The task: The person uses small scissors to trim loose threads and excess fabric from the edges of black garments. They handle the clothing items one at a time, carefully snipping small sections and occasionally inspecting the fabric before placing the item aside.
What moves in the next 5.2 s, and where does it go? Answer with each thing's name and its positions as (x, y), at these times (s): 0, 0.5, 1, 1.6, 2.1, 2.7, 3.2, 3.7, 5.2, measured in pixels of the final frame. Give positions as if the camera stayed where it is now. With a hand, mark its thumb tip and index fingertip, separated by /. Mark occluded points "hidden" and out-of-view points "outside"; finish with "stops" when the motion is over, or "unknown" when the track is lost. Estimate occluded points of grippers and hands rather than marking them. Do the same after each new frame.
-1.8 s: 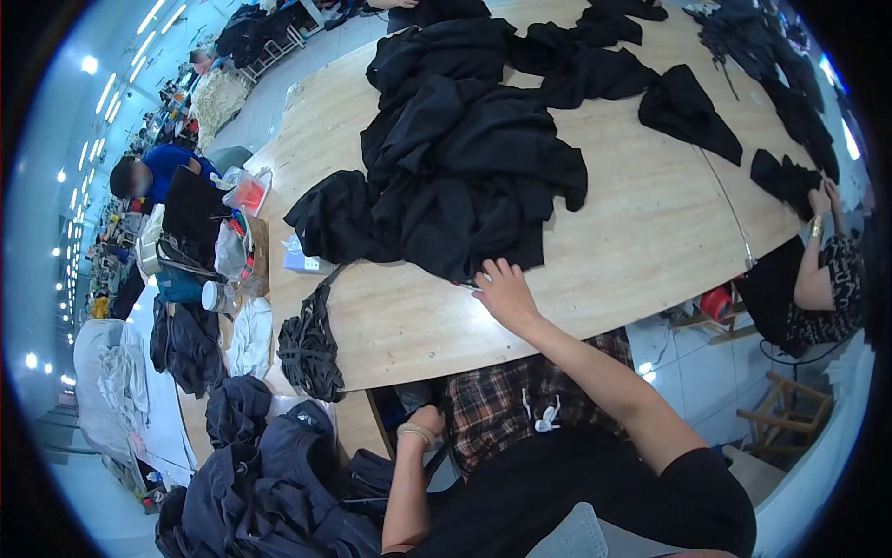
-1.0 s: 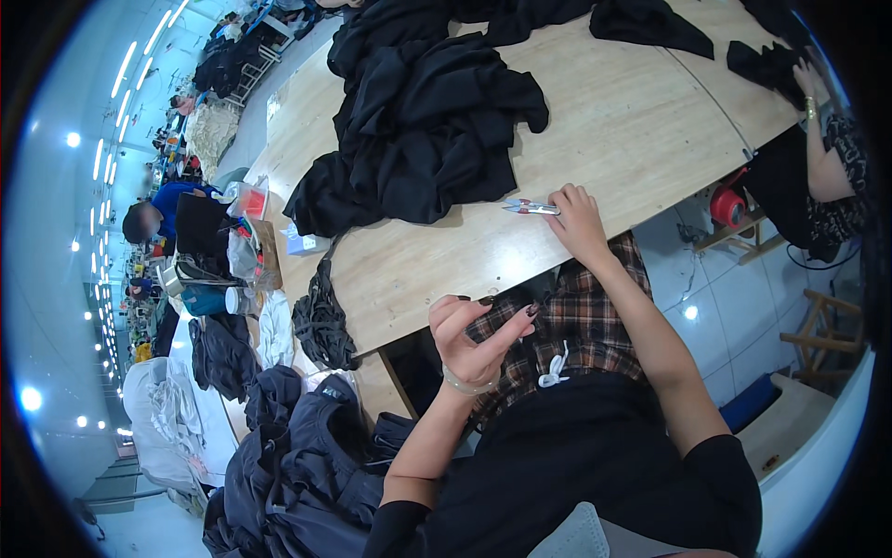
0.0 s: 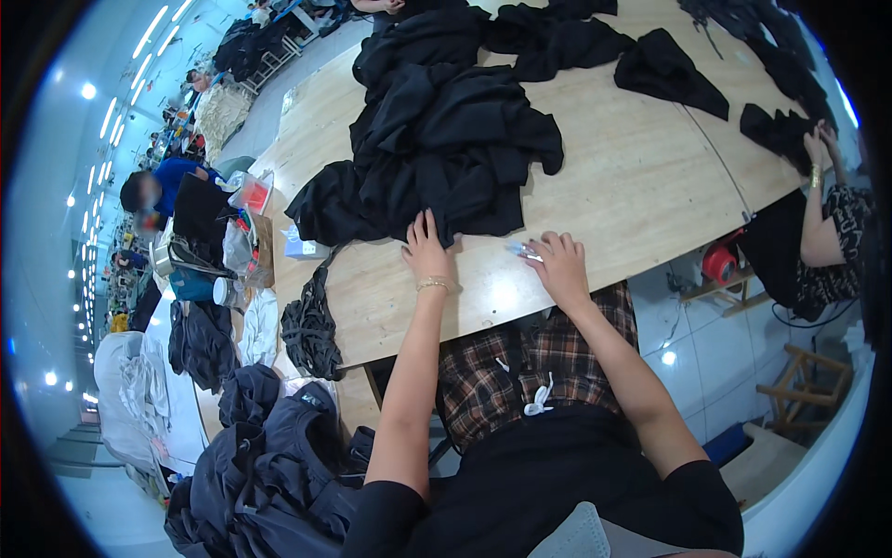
small red and silver thread snips: (525, 252) (568, 218) (576, 200) (572, 180) stops
black garment with waistband: (413, 199) (295, 80) (459, 247) stops
narrow black fabric strip: hidden hidden hidden (522, 358) (522, 358) (542, 338) (543, 344) (515, 345) (477, 377)
left hand: (444, 235)/(432, 209) outside (359, 194)/(355, 150) (425, 443)/(429, 411) (449, 449)/(455, 436) (568, 299)/(559, 300) (540, 355)/(543, 350) (440, 365)/(443, 361) (435, 391)/(430, 399)
right hand: (532, 262)/(538, 241) (572, 227)/(574, 227) (584, 211)/(577, 180) (637, 262)/(617, 233) (648, 333)/(650, 316) (626, 290)/(621, 297) (637, 362)/(643, 366) (529, 335)/(528, 330) (536, 365)/(540, 360)

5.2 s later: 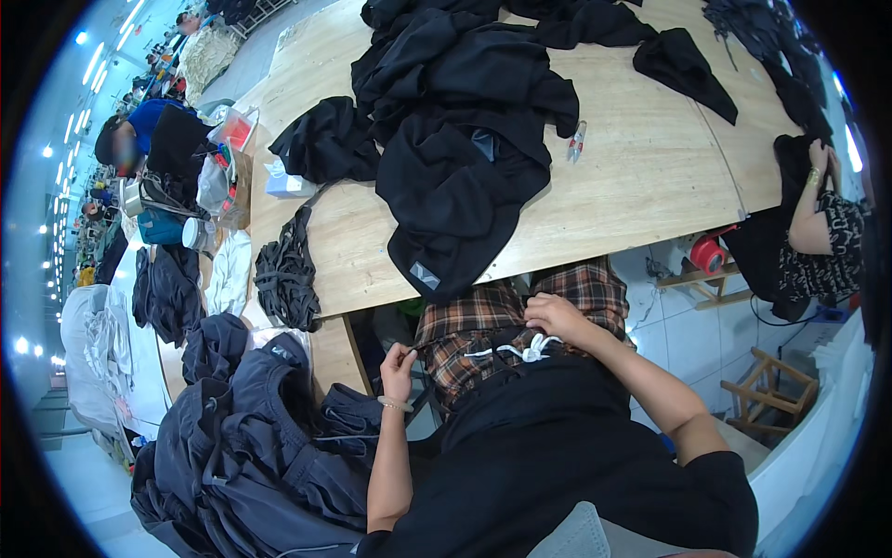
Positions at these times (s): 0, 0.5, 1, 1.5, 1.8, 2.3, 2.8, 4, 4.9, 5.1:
small red and silver thread snips: (577, 141) (577, 141) (577, 141) (577, 141) (577, 141) (586, 143) (604, 181) (568, 205) (525, 239) (526, 240)
black garment with waistband: (454, 199) (445, 185) (458, 219) (475, 239) (485, 244) (505, 241) stops
left hand: (414, 347)/(409, 356) (518, 221)/(519, 199) (355, 187)/(353, 198) (457, 194)/(442, 167) (450, 238)/(453, 233) (490, 252)/(493, 224) (491, 243)/(457, 180) (483, 226)/(454, 182) (484, 231)/(454, 185) (484, 234)/(454, 188)
right hand: (525, 325)/(528, 320) (539, 192)/(531, 183) (582, 177)/(581, 149) (438, 175)/(435, 167) (492, 175)/(486, 161) (579, 152)/(598, 147) (606, 167)/(598, 156) (570, 216)/(555, 201) (519, 258)/(528, 222) (520, 257)/(529, 223)

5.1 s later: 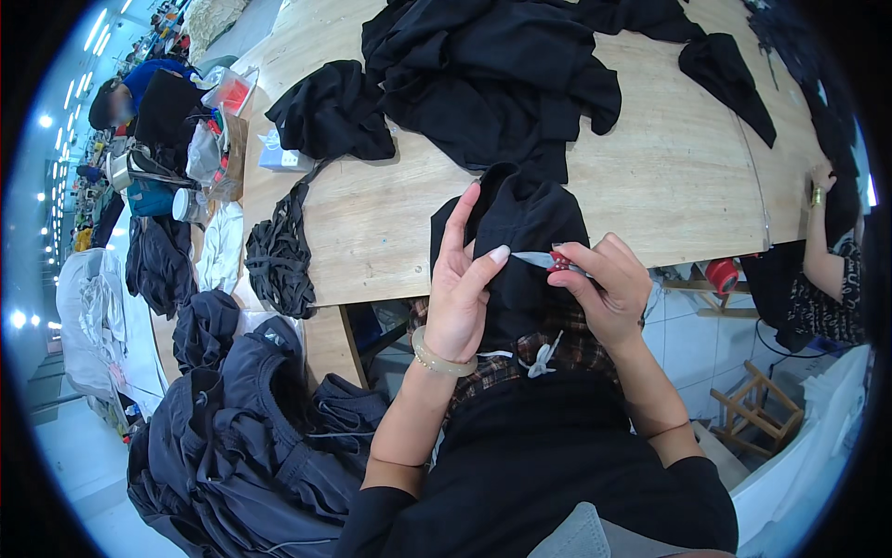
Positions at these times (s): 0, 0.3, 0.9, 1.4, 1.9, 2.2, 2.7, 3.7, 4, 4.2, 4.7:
small red and silver thread snips: (553, 261) (606, 221) (677, 158) (590, 207) (576, 248) (567, 250) (568, 237) (573, 248) stops
left hand: (508, 254)/(475, 188) (514, 258)/(459, 184) (523, 275)/(482, 194) (520, 271)/(488, 198) (518, 268)/(501, 199) (518, 265)/(506, 208) (512, 254)/(502, 234) (514, 263)/(501, 233) stops
right hand: (546, 283)/(562, 246) (570, 254)/(582, 212) (663, 171)/(661, 158) (577, 219)/(570, 213) (559, 265)/(585, 254) (554, 267)/(574, 255) (550, 248)/(557, 244) (569, 270)/(573, 232) stops

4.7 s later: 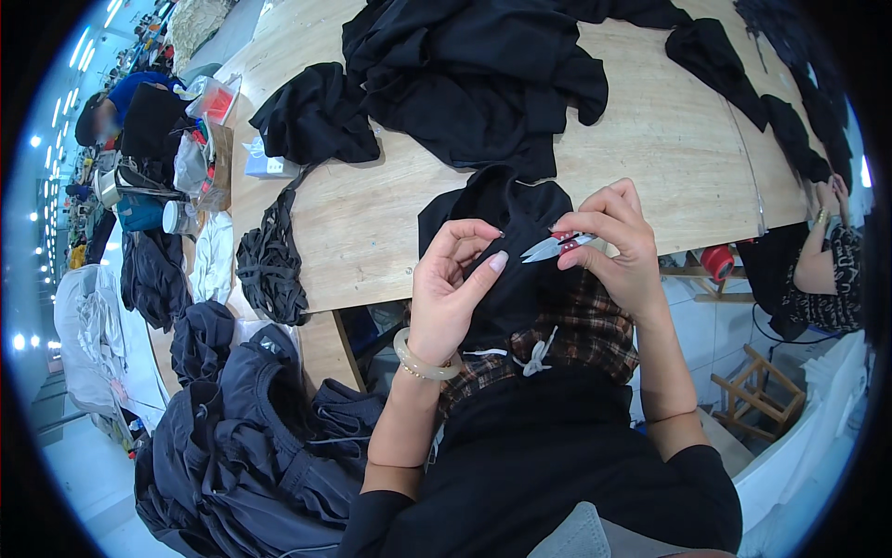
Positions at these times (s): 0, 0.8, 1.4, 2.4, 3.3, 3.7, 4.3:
small red and silver thread snips: (562, 243) (554, 241) (559, 232) (546, 238) (550, 243) (572, 213) (557, 223)
left hand: (503, 261)/(494, 232) (506, 261)/(495, 232) (482, 252)/(496, 246) (486, 252)/(501, 249) (500, 247)/(487, 204) (500, 251)/(482, 206) (506, 250)/(492, 209)
right hand: (556, 263)/(561, 229) (552, 259)/(557, 225) (552, 249)/(563, 219) (542, 256)/(546, 231) (513, 224)/(515, 225) (559, 228)/(577, 207) (546, 241)/(574, 215)

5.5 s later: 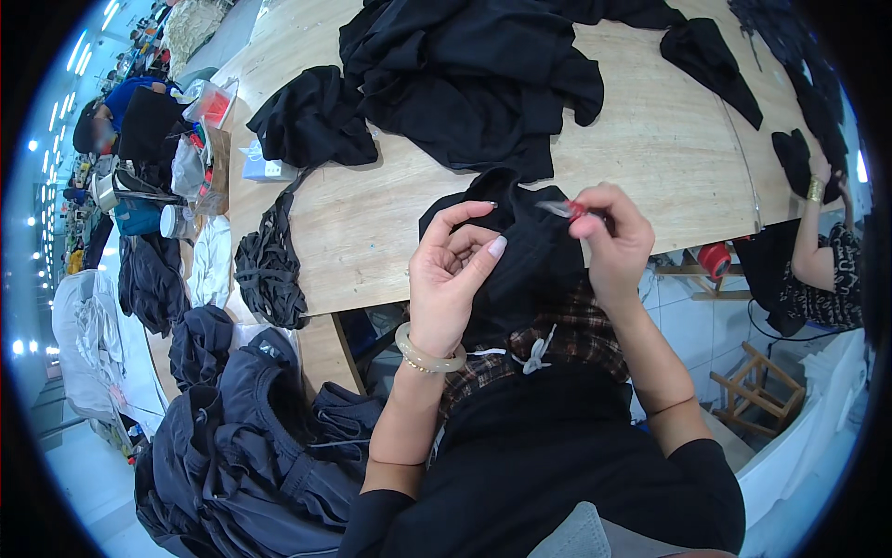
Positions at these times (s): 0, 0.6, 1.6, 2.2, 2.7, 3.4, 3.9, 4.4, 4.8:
small red and silver thread snips: (573, 212) (583, 211) (559, 221) (546, 219) (557, 196) (611, 141) (618, 151) (561, 215) (563, 211)
left hand: (500, 246)/(485, 208) (495, 243)/(480, 207) (501, 247)/(473, 188) (505, 245)/(477, 187) (504, 234)/(479, 179) (477, 233)/(448, 187) (483, 232)/(454, 183) (489, 236)/(459, 183) (487, 239)/(458, 186)
right hand: (549, 239)/(569, 207) (545, 217)/(556, 204) (551, 249)/(567, 203) (537, 243)/(545, 213) (530, 226)/(564, 190) (585, 171)/(592, 132) (572, 165)/(572, 156) (557, 239)/(560, 203) (558, 236)/(564, 201)

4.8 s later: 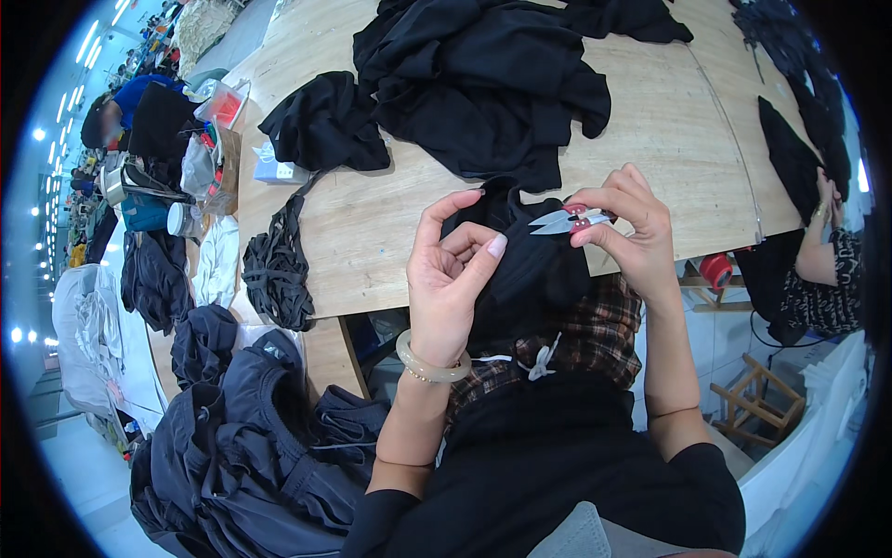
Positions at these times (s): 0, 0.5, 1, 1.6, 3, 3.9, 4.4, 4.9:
small red and silver thread snips: (573, 219) (567, 222) (565, 226) (561, 233) (581, 168) (565, 142) (551, 139) (570, 201)
black garment with waistband: (525, 265) (526, 268) (527, 267) (529, 270) (536, 269) (509, 263) (505, 247) (504, 250)
left hand: (500, 244)/(473, 192) (505, 249)/(478, 195) (507, 250)/(477, 195) (509, 250)/(482, 196) (521, 253)/(499, 200) (455, 248)/(461, 221) (429, 199)/(443, 173) (472, 259)/(487, 229)
right hand: (568, 242)/(574, 209) (564, 244)/(570, 207) (564, 250)/(570, 210) (561, 259)/(564, 217) (552, 162)/(555, 177) (557, 176)/(553, 183) (559, 158)/(550, 152) (545, 219)/(532, 220)

